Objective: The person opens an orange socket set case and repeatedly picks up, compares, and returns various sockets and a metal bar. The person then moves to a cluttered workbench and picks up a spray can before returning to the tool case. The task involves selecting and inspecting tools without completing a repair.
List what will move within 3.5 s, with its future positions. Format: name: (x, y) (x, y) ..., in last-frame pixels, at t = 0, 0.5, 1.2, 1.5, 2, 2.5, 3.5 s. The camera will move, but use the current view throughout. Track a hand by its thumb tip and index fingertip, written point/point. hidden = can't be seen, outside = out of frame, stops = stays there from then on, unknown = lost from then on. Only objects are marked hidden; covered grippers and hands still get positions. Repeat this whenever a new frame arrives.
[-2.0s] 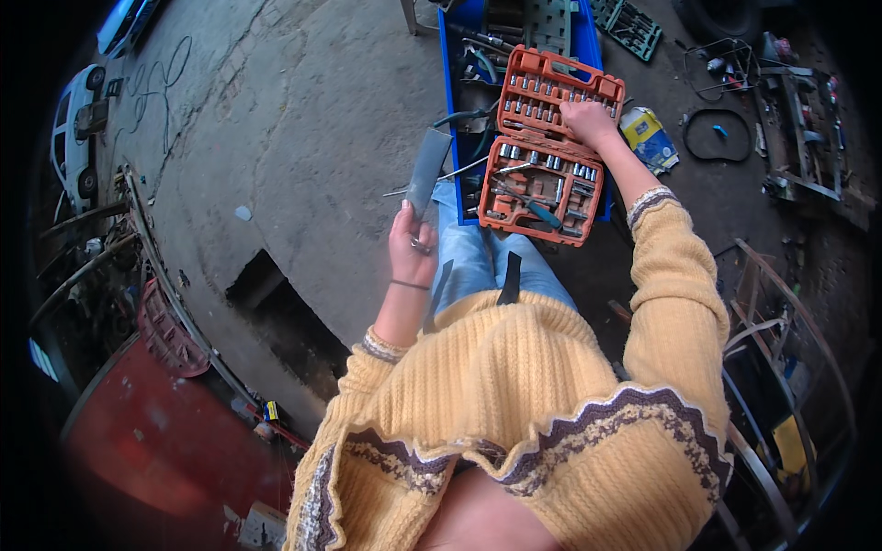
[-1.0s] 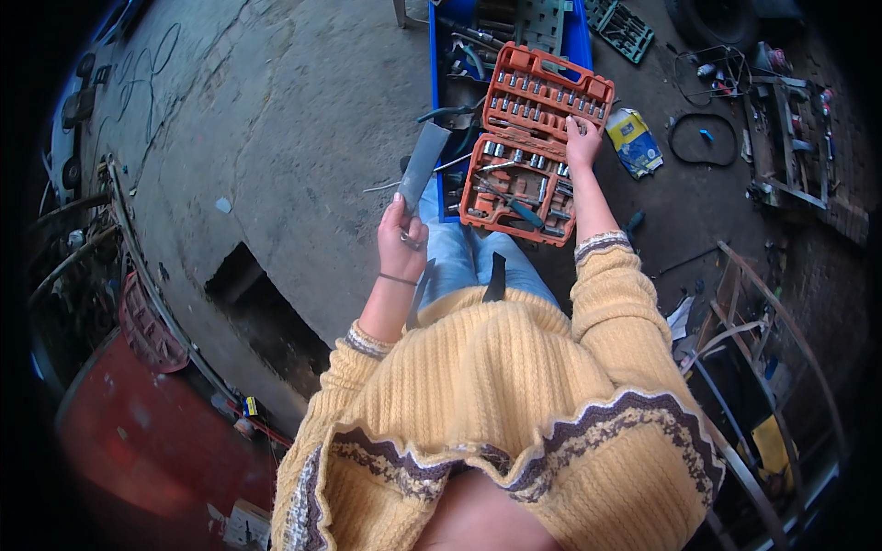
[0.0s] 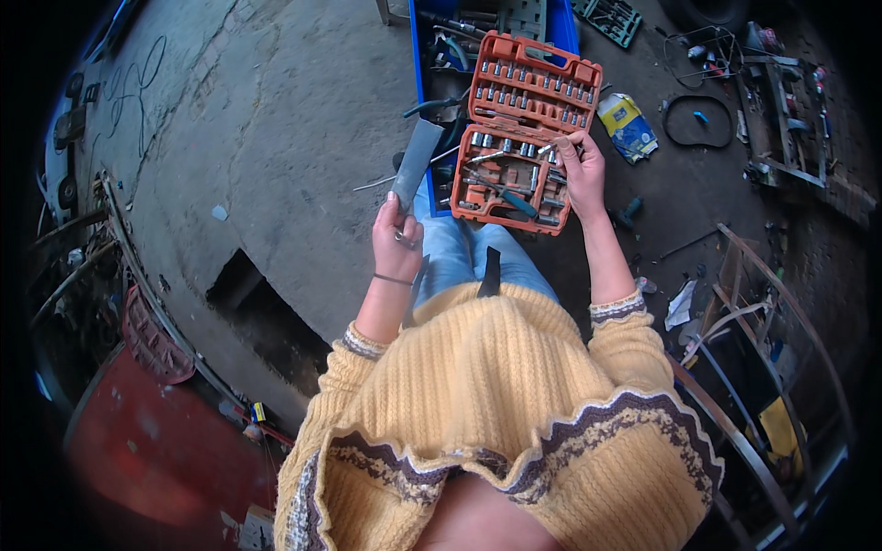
short chrome socket: (547, 149) (547, 135) (556, 133) (559, 131) (564, 130) (565, 135) (563, 143)
right hand: (561, 141)/(562, 151) (555, 127)/(559, 139) (533, 106)/(548, 110) (530, 107)/(544, 110) (571, 127)/(566, 121) (576, 133)/(568, 130) (577, 136)/(569, 137)

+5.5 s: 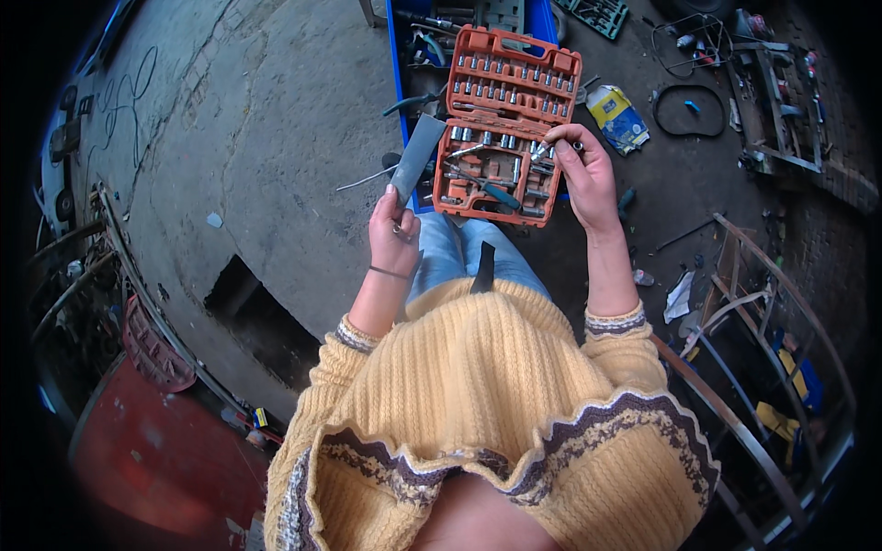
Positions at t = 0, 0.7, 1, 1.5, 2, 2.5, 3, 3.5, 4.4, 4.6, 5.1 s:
flat grey metal bar: (416, 157) (416, 157) (416, 157) (418, 157) (419, 158) (420, 158) (421, 158) (481, 105) (478, 108) (481, 105) (510, 82)
short chrome socket: (542, 150) (542, 146) (544, 147) (550, 152) (542, 188) (542, 189) (541, 185) (469, 220) (477, 215) (481, 220) (495, 239)
small steel socket: (579, 147) (579, 145) (581, 145) (589, 155) (593, 194) (596, 200) (593, 193) (512, 233) (508, 227) (520, 236) (542, 268)
left hand: (389, 186)/(392, 206) (389, 188)/(392, 207) (390, 188)/(392, 209) (390, 188)/(393, 211) (391, 190)/(396, 203) (392, 190)/(397, 204) (393, 187)/(396, 207) (439, 136)/(453, 148) (443, 137)/(451, 151) (444, 136)/(454, 150) (453, 121)/(465, 143)
right hand: (557, 144)/(549, 138) (558, 140)/(548, 137) (560, 140)/(550, 136) (569, 147)/(560, 142) (569, 180)/(559, 173) (568, 184)/(560, 176) (568, 178)/(557, 171) (486, 216)/(482, 209) (486, 208)/(488, 208) (494, 212)/(495, 213) (509, 230)/(509, 229)

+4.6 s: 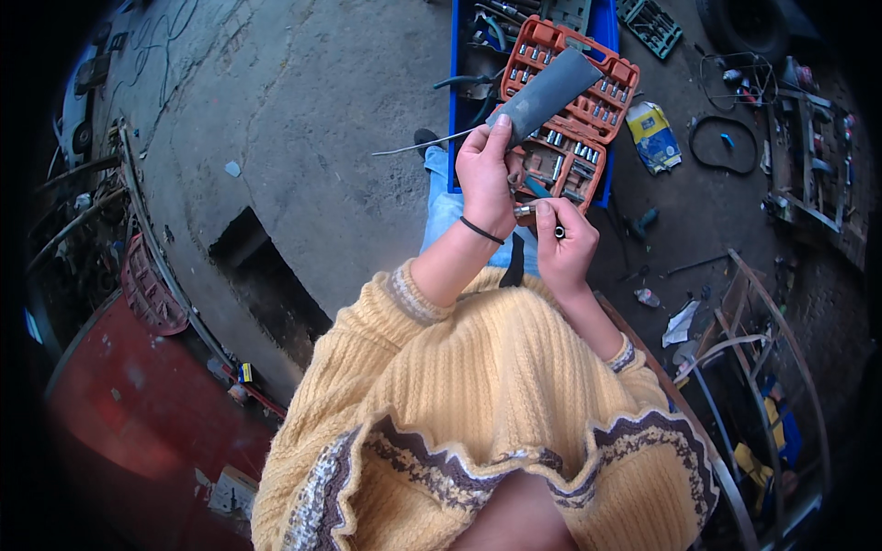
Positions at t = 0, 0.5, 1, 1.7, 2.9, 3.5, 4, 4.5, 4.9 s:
flat grey metal bar: (544, 96) (587, 80) (455, 102) (440, 127) (445, 133) (442, 139) (439, 137) (452, 137) (473, 129)
short chrome socket: (524, 209) (542, 231) hidden hidden hidden hidden hidden hidden hidden
small steel socket: (560, 233) (583, 269) hidden hidden hidden hidden hidden hidden hidden
chrome socket extension bar: (516, 138) (516, 138) (516, 138) (516, 138) (516, 138) (517, 143) (517, 148) (531, 163) (512, 198)
left hand: (502, 119)/(508, 135) (524, 105)/(530, 130) (420, 134)/(421, 157) (406, 158)/(408, 180) (407, 166)/(414, 181) (408, 167)/(410, 190) (406, 168)/(411, 183) (418, 164)/(419, 185) (436, 156)/(438, 181)
right hand: (539, 204)/(538, 206) (557, 225)/(556, 224) (577, 141)/(574, 151) (586, 108)/(613, 112) (580, 163)/(576, 161) (508, 141)/(508, 138) (515, 155)/(508, 152) (527, 164)/(515, 169) (514, 204)/(515, 188)

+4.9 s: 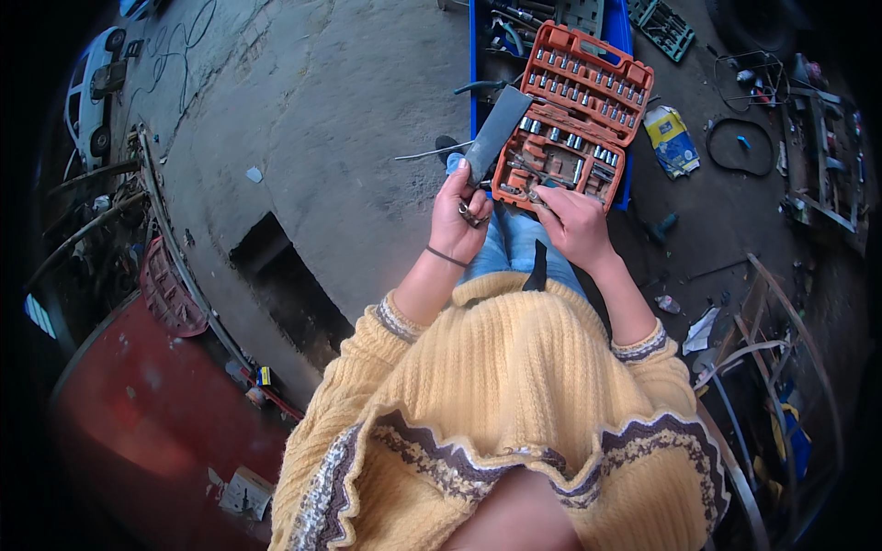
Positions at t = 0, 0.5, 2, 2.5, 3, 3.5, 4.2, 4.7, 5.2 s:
flat grey metal bar: (495, 134) (541, 126) (519, 86) (507, 101) (511, 98) (495, 103) (498, 109) (443, 129) (433, 127)
chrome socket extension bar: (536, 200) (529, 219) (502, 193) (488, 203) (490, 201) (481, 206) hidden hidden hidden
left hand: (459, 161)/(462, 185) (504, 149)/(503, 170) (490, 118)/(506, 132) (473, 133)/(491, 145) (476, 128)/(490, 145) (465, 135)/(474, 156) (467, 137)/(469, 154) (418, 159)/(424, 179) (409, 157)/(416, 174)
right hand: (537, 207)/(538, 191) (531, 225)/(533, 215) (569, 183)/(569, 177) (596, 124)/(605, 135) (584, 123)/(597, 144) (585, 125)/(596, 139) (509, 201)/(508, 191) (583, 68)/(591, 72) (583, 75)/(600, 87)

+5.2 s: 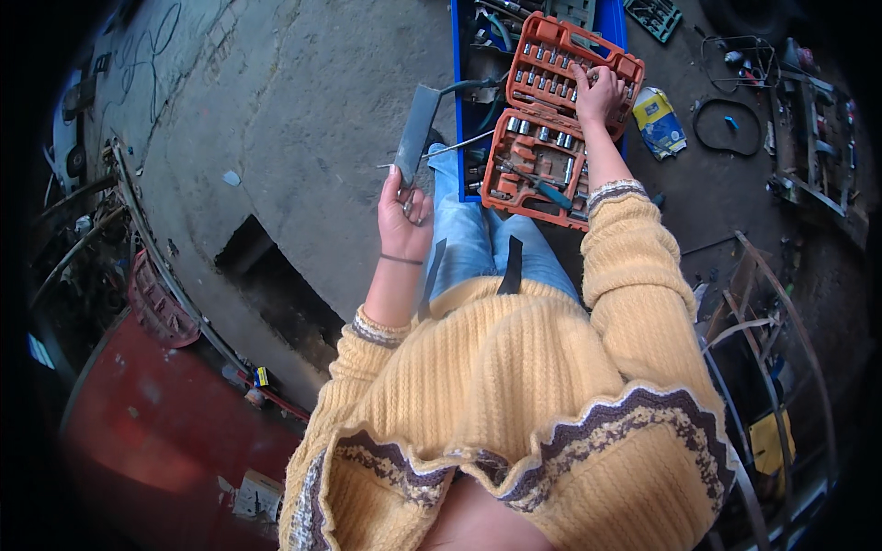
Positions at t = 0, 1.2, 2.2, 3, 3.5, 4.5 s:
flat grey metal bar: (415, 134) (429, 147) (449, 147) (464, 141) stops
small steel socket: hidden hidden hidden (640, 194) (610, 189) (615, 188)
long chrome deep socket: hidden hidden (583, 173) (616, 175) (586, 174) hidden
left hand: (391, 167)/(400, 185) (404, 179)/(411, 202) (419, 179)/(426, 207) (433, 173)/(436, 194) stops
right hand: (572, 66)/(589, 79) (566, 174)/(574, 155) (576, 180)/(584, 172) (624, 186)/(628, 185) (595, 185)/(600, 183) (605, 180)/(605, 177)

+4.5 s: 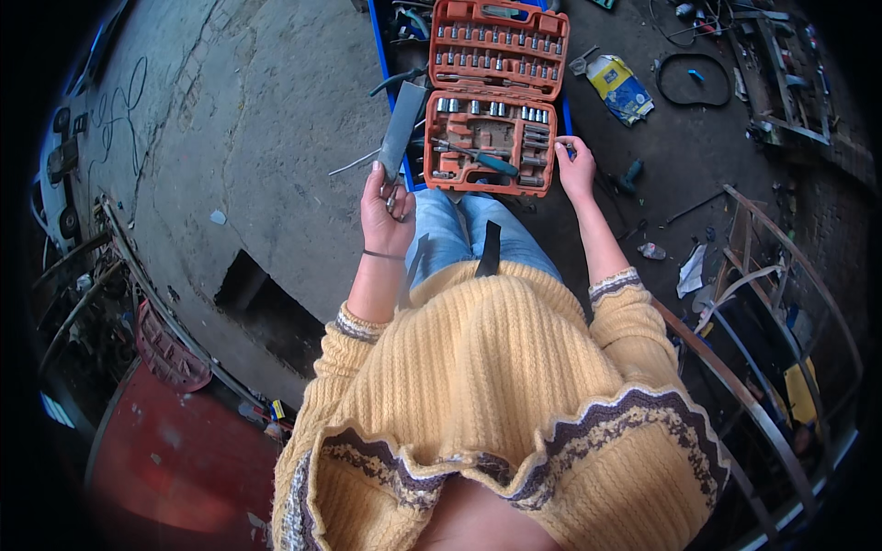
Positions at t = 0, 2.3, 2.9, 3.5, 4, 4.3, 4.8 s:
flat grey metal bar: (401, 129) (396, 130) (402, 128) (404, 129) (406, 130) (438, 109) (474, 100)
small steel socket: (571, 152) hidden (588, 145) (586, 155) (588, 160) (551, 189) (528, 212)
long chrome deep socket: hidden hidden (553, 139) (548, 151) (543, 148) (494, 185) (468, 213)
left hand: (373, 165)/(382, 188) (369, 165)/(377, 189) (375, 163)/(382, 189) (376, 165)/(384, 190) (380, 163)/(387, 189) (407, 142)/(414, 165) (432, 136)/(442, 148)
right hand: (557, 145)/(558, 142) (546, 123)/(551, 119) (568, 135)/(567, 131) (561, 139)/(557, 140) (557, 144)/(556, 146) (510, 192)/(513, 176) (489, 216)/(500, 200)

